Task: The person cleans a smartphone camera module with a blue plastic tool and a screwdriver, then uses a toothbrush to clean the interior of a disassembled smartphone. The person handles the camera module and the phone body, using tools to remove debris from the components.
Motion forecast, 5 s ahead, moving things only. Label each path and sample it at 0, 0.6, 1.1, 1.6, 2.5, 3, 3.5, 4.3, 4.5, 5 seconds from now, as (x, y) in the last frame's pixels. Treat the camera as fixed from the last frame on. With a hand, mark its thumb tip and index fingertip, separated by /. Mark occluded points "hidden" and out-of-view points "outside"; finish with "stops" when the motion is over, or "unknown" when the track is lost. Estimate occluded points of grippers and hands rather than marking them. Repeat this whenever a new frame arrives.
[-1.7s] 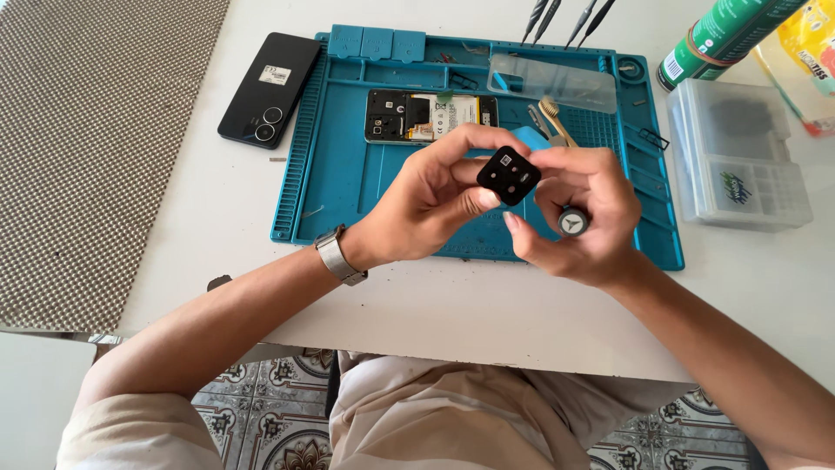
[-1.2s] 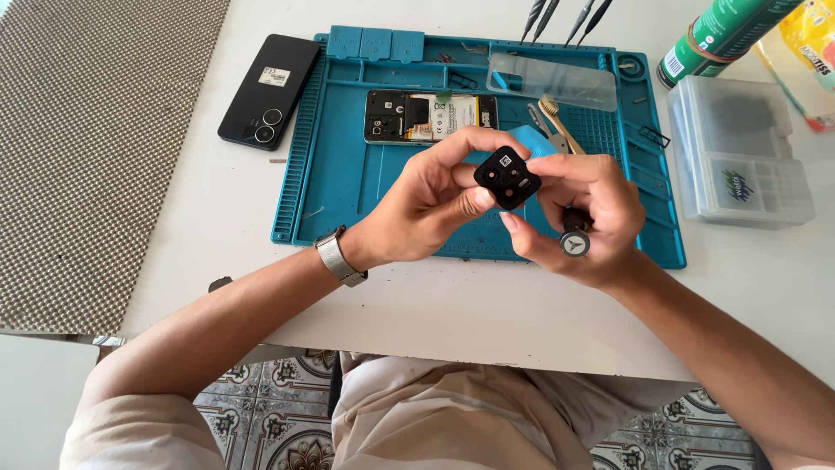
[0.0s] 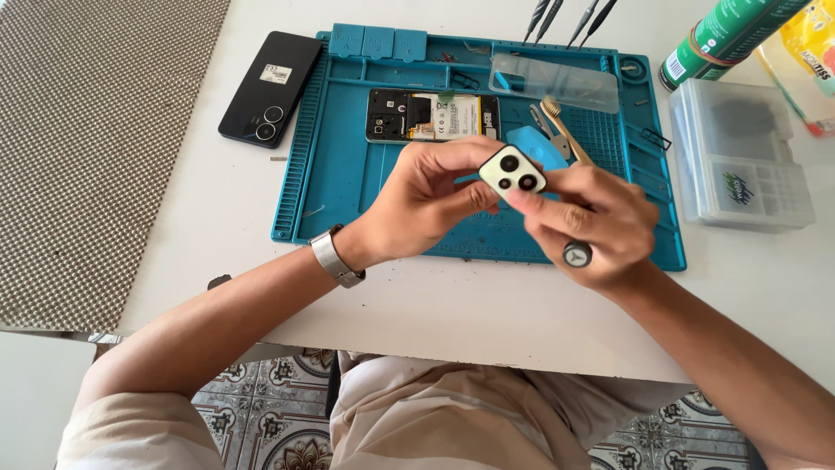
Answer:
square camera module cover: (511, 175) (355, 76) (351, 108) stops
dark precision screwdriver: (578, 245) (529, 188) (521, 216) (508, 230) (607, 121) (596, 113) stops
opened smartphone body with exposed battery: (432, 117) (432, 117) (432, 117) (436, 144) (493, 197) (496, 199) (478, 201) (480, 204) (479, 202) (467, 200)
wooden toothbrush: (575, 145) (575, 145) (575, 145) (575, 145) (575, 145) (619, 158) (593, 145) (633, 154) (589, 167) (620, 134)
left hand: (500, 191)/(520, 170) (356, 66)/(355, 66) (395, 140)/(379, 62) (408, 187)/(389, 119) (446, 225)/(453, 152) (447, 231)/(455, 155) (441, 235)/(452, 153) (466, 237)/(486, 185) (465, 237)/(483, 185) (450, 236)/(469, 151)
right hand: (528, 200)/(515, 192) (497, 199)/(501, 176) (518, 170)/(530, 171) (504, 260)/(513, 237) (591, 128)/(602, 115) (587, 170)/(595, 149) (571, 143)/(573, 144) (605, 156)/(674, 168) (566, 169)/(629, 182) (599, 135)/(636, 162)

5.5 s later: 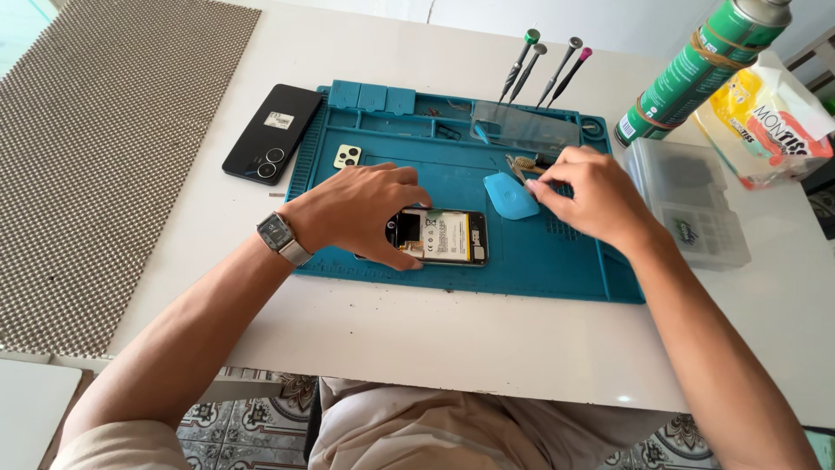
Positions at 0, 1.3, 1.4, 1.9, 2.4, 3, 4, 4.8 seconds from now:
opened smartphone body with exposed battery: (428, 235) (423, 231) (423, 231) (422, 230) (421, 230) (424, 230) (429, 223) (392, 138)
small thin metal pry pick: (530, 187) (486, 203) (484, 202) (481, 207) (481, 211) (483, 211) (490, 198) (496, 205)
left hand: (411, 269)/(417, 204) (418, 263)/(412, 204) (419, 263)/(411, 205) (421, 262)/(411, 206) (420, 262)/(415, 206) (417, 262)/(416, 207) (427, 191)/(416, 159) (351, 116)/(381, 95)
right hand: (534, 192)/(542, 183) (489, 209)/(490, 205) (488, 208)/(489, 205) (488, 214)/(487, 208) (490, 216)/(486, 210) (491, 219)/(488, 216) (491, 206)/(492, 209) (492, 214)/(489, 216)

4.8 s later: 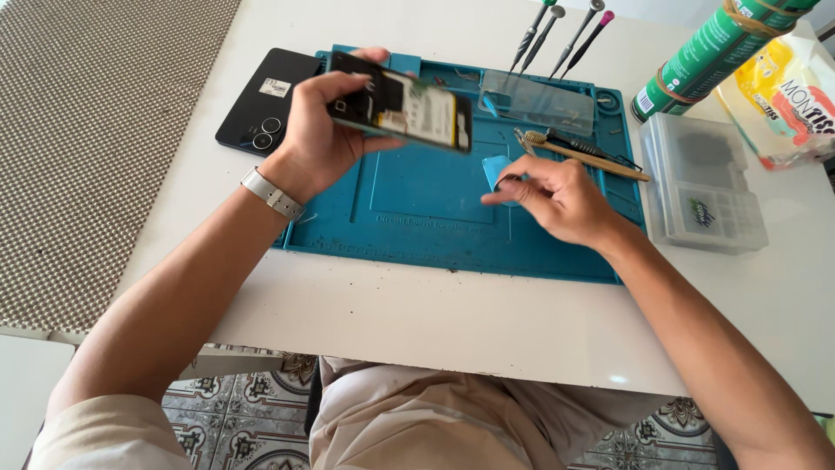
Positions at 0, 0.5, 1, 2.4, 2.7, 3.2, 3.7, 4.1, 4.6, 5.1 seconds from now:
opened smartphone body with exposed battery: (399, 104) (423, 133) (441, 152) (452, 162) (450, 167) (455, 173) (464, 176) (463, 175) (470, 169) (459, 177)
small thin metal pry pick: (509, 180) (515, 161) (510, 142) (495, 194) (492, 202) (496, 203) (464, 204) (467, 204) (441, 214) (502, 158)
left hand: (355, 79)/(387, 56) (389, 93)/(423, 85) (413, 113)/(438, 117) (411, 109)/(447, 125) (439, 143)/(457, 140) (438, 133)/(461, 142) (443, 137)/(471, 146) (443, 138)/(470, 146) (446, 130)/(474, 134) (443, 147)/(451, 136)
right hand: (503, 190)/(500, 192) (519, 168)/(520, 160) (514, 147)/(519, 141) (499, 203)/(498, 193) (498, 209)/(496, 202) (501, 209)/(499, 203) (472, 208)/(473, 200) (476, 208)/(475, 199) (452, 217)/(448, 209) (504, 158)/(511, 158)

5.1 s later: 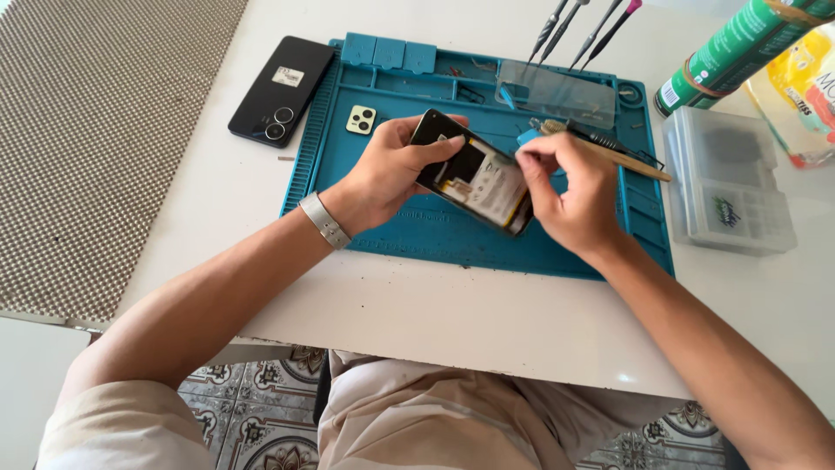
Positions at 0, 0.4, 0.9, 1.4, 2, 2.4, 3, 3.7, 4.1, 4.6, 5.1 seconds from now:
opened smartphone body with exposed battery: (472, 172) (445, 185) (471, 183) (488, 184) (477, 179) (474, 178) (472, 178) (464, 178) (471, 176) (483, 167) (483, 166)
small thin metal pry pick: (518, 154) (482, 183) (512, 155) (533, 119) (505, 147) (500, 157) (499, 180) (509, 169) (514, 158) (533, 117) (525, 121)
left hand: (457, 142)/(465, 130) (446, 116)/(454, 130) (450, 122)/(482, 86) (490, 178)/(502, 103) (473, 156)/(481, 111) (469, 154)/(477, 109) (466, 149)/(482, 117) (491, 201)/(484, 144) (479, 198)/(482, 128) stops
right hand: (520, 155)/(527, 154) (488, 192)/(487, 188) (518, 164)/(516, 161) (540, 129)/(540, 115) (514, 156)/(510, 146) (508, 174)/(505, 162) (507, 189)/(507, 181) (514, 177)/(510, 176) (525, 162)/(517, 165) (548, 129)/(542, 114) (534, 139)/(529, 125)

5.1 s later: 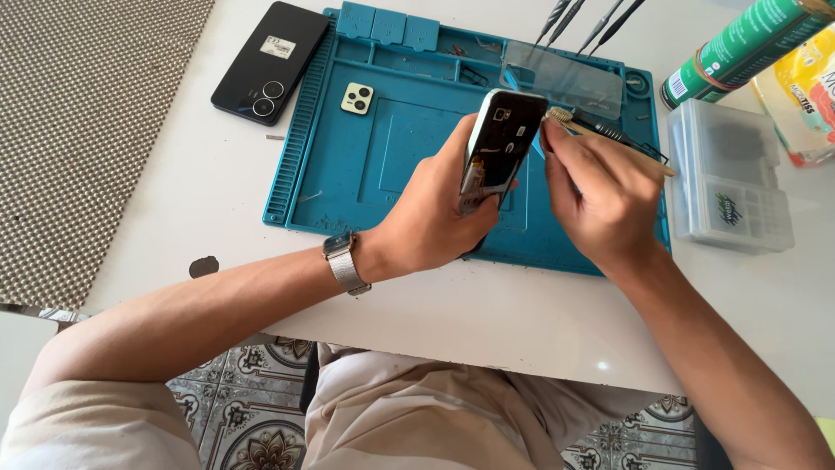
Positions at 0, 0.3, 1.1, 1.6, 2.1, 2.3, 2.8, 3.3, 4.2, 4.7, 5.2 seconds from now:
opened smartphone body with exposed battery: (496, 167) (493, 166) (487, 163) (476, 167) (473, 168) (473, 168) (471, 168) (476, 166) (486, 157) stops
small thin metal pry pick: (545, 119) (535, 136) (527, 141) (506, 165) (503, 175) (502, 176) (500, 177) (504, 179) (505, 178) (501, 183) (515, 172)
left hand: (490, 199)/(503, 128) (488, 199)/(496, 128) (488, 195)/(492, 123) (481, 191)/(476, 120) (481, 189)/(471, 119) (481, 188)/(470, 121) (478, 186)/(471, 126) (479, 189)/(470, 118) (482, 191)/(476, 103) (479, 188)/(473, 102) (478, 187)/(473, 113)
right hand: (553, 139)/(550, 124) (539, 150)/(535, 138) (534, 153)/(530, 140) (513, 178)/(513, 169) (514, 187)/(508, 179) (510, 187)/(509, 180) (507, 189)/(507, 181) (502, 190)/(522, 205) (501, 183)/(517, 202) (500, 188)/(519, 206) (501, 168)/(515, 190)

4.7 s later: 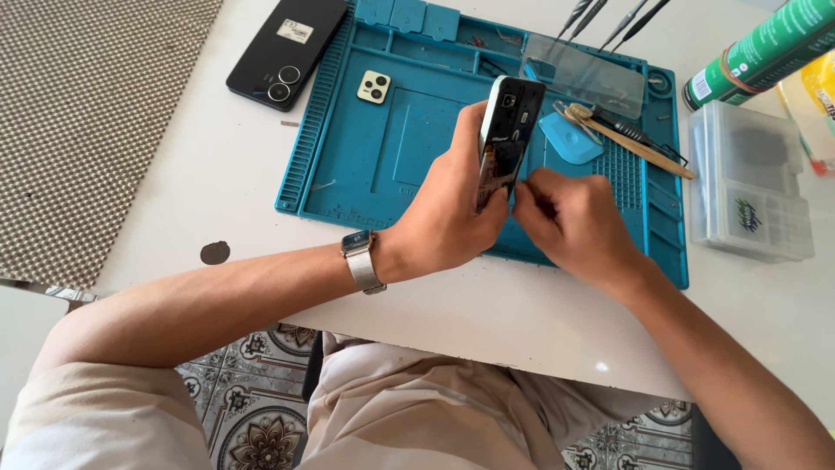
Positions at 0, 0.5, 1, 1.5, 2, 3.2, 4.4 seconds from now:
opened smartphone body with exposed battery: (502, 157) (502, 153) (503, 165) (491, 173) (494, 190) (488, 145) (484, 116)
small thin metal pry pick: (518, 184) (535, 173) (557, 159) (586, 141) (536, 139) (538, 120) hidden
left hand: (497, 189)/(496, 101) (496, 187)/(495, 111) (500, 194)/(501, 114) (496, 199)/(503, 119) (516, 160)/(540, 114) (507, 190)/(475, 61) (508, 194)/(513, 72)
right hand: (517, 189)/(536, 209) (520, 169)/(533, 192) (544, 96)/(564, 130) (582, 147)/(579, 156) (538, 147)/(562, 161) (547, 125)/(540, 130) (518, 119)/(522, 141)

